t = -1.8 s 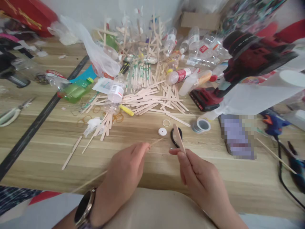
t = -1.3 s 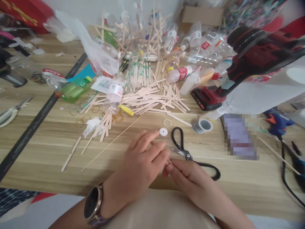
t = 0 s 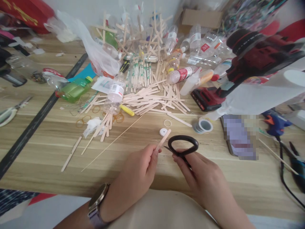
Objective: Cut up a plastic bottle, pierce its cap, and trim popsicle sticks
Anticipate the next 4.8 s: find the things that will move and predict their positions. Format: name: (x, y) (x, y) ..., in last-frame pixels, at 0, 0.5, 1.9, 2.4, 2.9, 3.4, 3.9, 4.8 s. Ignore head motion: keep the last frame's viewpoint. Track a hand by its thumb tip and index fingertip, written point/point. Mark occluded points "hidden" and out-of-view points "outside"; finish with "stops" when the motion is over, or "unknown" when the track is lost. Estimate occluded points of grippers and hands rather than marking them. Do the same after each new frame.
black loop-handled scissors: (182, 153) (178, 155) (181, 150) (177, 154) (180, 151) (179, 151) (180, 151) (191, 153)
flat wooden popsicle stick: (161, 144) (162, 145) (164, 142) (163, 143) (163, 143) (163, 142) (163, 142) (156, 135)
left hand: (157, 150)/(160, 159) (157, 152)/(159, 160) (153, 155)/(161, 145) (151, 155)/(160, 148) (152, 154)/(159, 145) (151, 153)/(159, 146) (151, 152)/(159, 149) (152, 141)/(155, 147)
right hand: (179, 156)/(177, 158) (176, 157)/(174, 159) (174, 151)/(175, 163) (177, 152)/(172, 152) (171, 150)/(173, 167) (171, 150)/(171, 161) (174, 149)/(169, 151) (181, 151)/(177, 159)

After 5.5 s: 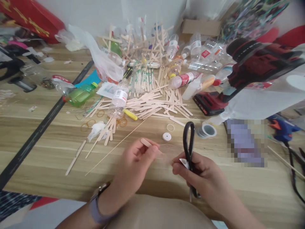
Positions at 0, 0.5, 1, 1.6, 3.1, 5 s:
black loop-handled scissors: (190, 165) (199, 155) (182, 165) (181, 163) (180, 153) (181, 153)
flat wooden popsicle stick: (158, 152) (160, 161) (162, 152) (163, 152) (164, 149) hidden
left hand: (156, 146)/(157, 149) (155, 163)/(159, 175) (159, 162)/(160, 167) (155, 163)/(157, 164) (167, 168)/(174, 167) unknown
right hand: (173, 162)/(175, 171) (181, 157)/(179, 150) (171, 164)/(173, 179) (169, 162)/(172, 181) (186, 154)/(174, 148) (191, 155)/(179, 149)

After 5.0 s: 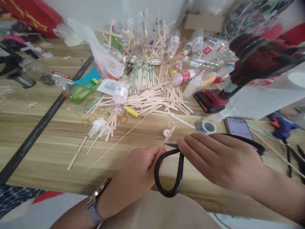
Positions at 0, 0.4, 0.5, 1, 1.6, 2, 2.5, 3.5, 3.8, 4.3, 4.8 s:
black loop-handled scissors: (182, 148) (182, 149) (183, 149) (184, 148) (183, 148) (178, 148) (182, 147) (179, 147) (177, 143) (189, 151) (184, 151)
flat wooden popsicle stick: hidden (165, 144) (165, 144) (166, 142) (166, 141) (165, 142) (165, 140) (163, 140) (162, 136) (161, 141) (163, 144)
right hand: (193, 150)/(180, 144) (193, 152)/(180, 144) (193, 152)/(180, 145) (194, 150)/(183, 145) (175, 148)/(181, 165) (185, 148)/(178, 145) (172, 147)/(177, 164) (174, 145)/(177, 157) (174, 143)/(174, 153) (181, 150)/(183, 161) (178, 150)/(179, 159)

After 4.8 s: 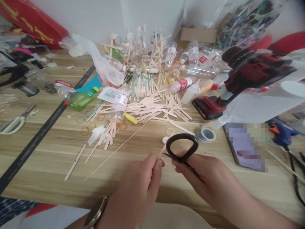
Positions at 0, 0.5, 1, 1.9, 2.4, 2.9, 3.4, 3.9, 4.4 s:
black loop-handled scissors: (182, 161) (179, 165) (181, 161) (189, 170) stops
flat wooden popsicle stick: (161, 153) (161, 157) (164, 155) (178, 176) (164, 167) (186, 150) (188, 147) stops
long thin bamboo skewer: (117, 149) (117, 149) (117, 149) (117, 149) (117, 149) (128, 138) (146, 170) (139, 170) (139, 171)
left hand: (159, 162)/(163, 171) (162, 160)/(165, 175) (162, 159)/(165, 175) (163, 170)/(148, 184) (144, 149)/(144, 156) (126, 139)/(126, 143) (147, 166)/(148, 174) (147, 167)/(153, 167) (147, 168)/(153, 168)
right hand: (177, 160)/(178, 169) (175, 162)/(175, 172) (174, 161)/(177, 173) (193, 165)/(188, 167) (168, 169)/(172, 184) (188, 154)/(187, 165) (187, 147)/(177, 146) (186, 148)/(179, 148) (186, 150)/(179, 152)

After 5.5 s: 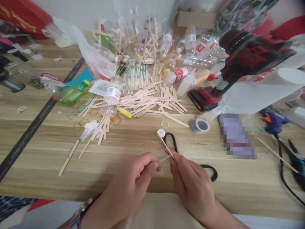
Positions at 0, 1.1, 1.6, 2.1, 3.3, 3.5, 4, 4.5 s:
flat wooden popsicle stick: (171, 153) (162, 164) (164, 164) (167, 168) (162, 169) (163, 177) (164, 177) (166, 176)
long thin bamboo skewer: (160, 162) (123, 184) (124, 184) (172, 169) (168, 168) (168, 176) (169, 176) (170, 175)
left hand: (156, 161)/(157, 176) (162, 162)/(161, 180) (161, 164)/(165, 172) (169, 165)/(176, 174) (163, 165)/(172, 159) (166, 173)/(176, 169) (171, 172)/(182, 179) (171, 171)/(179, 181)
right hand: (173, 162)/(165, 158) (168, 172)/(158, 166) (165, 169)/(154, 164) (169, 172)/(155, 158) (165, 166)/(150, 161) (167, 175)/(151, 169) (167, 176)/(158, 175) (168, 173)/(163, 179)

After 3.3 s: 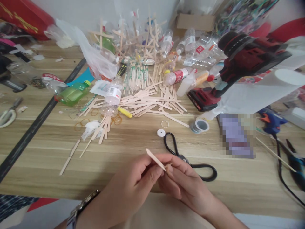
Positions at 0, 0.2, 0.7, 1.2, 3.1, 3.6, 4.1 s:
flat wooden popsicle stick: (163, 167) (164, 174) (165, 174) (166, 173) (142, 139) (143, 144) (147, 148)
long thin bamboo skewer: (168, 165) (168, 172) (170, 172) (171, 171) (96, 156) (101, 157) (100, 164)
left hand: (163, 163)/(172, 158) (166, 171)/(176, 167) (172, 169)/(182, 176) (172, 168)/(180, 179) (133, 142)/(138, 143) (139, 143)/(140, 144) (142, 147)/(143, 149)
right hand: (165, 164)/(151, 159) (168, 172)/(152, 167) (167, 173)/(159, 172) (168, 171)/(164, 177) (203, 152)/(194, 169) unknown

